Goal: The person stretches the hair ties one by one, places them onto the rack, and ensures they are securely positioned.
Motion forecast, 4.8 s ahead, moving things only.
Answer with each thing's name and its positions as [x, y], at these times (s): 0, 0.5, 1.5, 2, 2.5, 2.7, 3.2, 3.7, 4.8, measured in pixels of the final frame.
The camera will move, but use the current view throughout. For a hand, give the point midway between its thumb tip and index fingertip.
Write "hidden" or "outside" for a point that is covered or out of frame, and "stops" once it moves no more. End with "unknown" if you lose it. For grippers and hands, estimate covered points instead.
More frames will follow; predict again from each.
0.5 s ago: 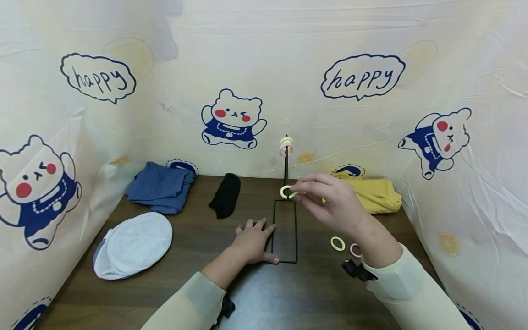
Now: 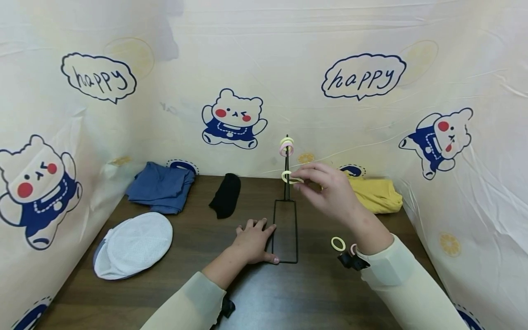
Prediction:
yellow hair tie: [289, 177] [288, 163] [287, 150] stops
right hand: [284, 182] [283, 169] [287, 161] [295, 172] [308, 190] [310, 198] [317, 215] [322, 230] [331, 241]

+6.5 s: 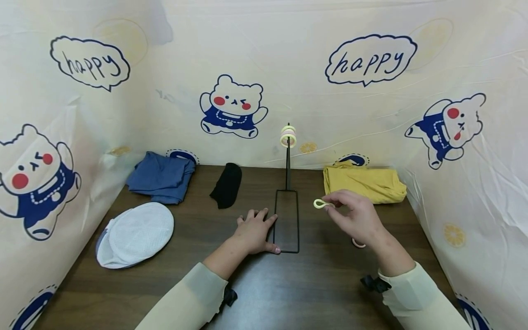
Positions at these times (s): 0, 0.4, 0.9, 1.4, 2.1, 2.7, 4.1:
yellow hair tie: [321, 204] [314, 199] [302, 196] [294, 189] [293, 172] [292, 152] [288, 143]
right hand: [317, 206] [310, 201] [300, 197] [290, 190] [288, 175] [286, 157] [311, 175]

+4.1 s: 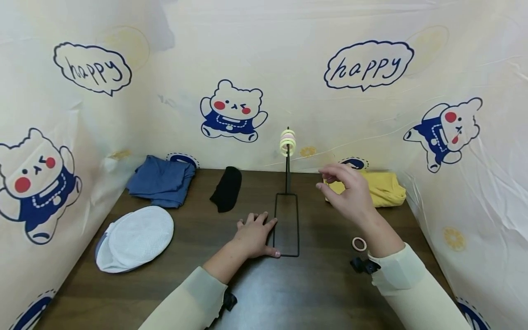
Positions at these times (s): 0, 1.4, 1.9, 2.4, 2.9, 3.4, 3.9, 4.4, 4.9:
pink hair tie: [359, 244] [359, 244] [359, 244] [358, 244] [359, 245] [351, 238] [341, 227] [332, 216] [322, 204]
right hand: [311, 179] [337, 226] [344, 237] [352, 244] [351, 245] [346, 238] [337, 228] [328, 217] [319, 206]

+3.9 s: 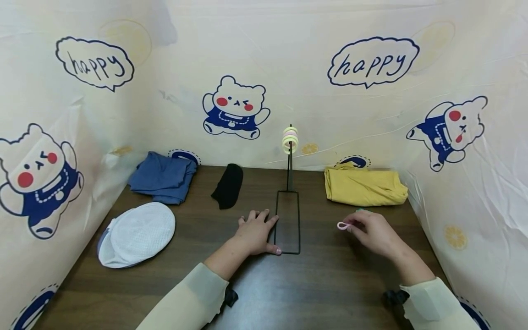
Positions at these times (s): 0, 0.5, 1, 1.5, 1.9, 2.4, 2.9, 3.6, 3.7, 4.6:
pink hair tie: [343, 225] [334, 214] [325, 202] [316, 193] [306, 193] [296, 191] [295, 184] [294, 161] [294, 157] [290, 147]
right hand: [338, 226] [330, 215] [321, 204] [311, 195] [303, 193] [293, 192] [292, 186] [289, 164] [288, 160] [292, 155]

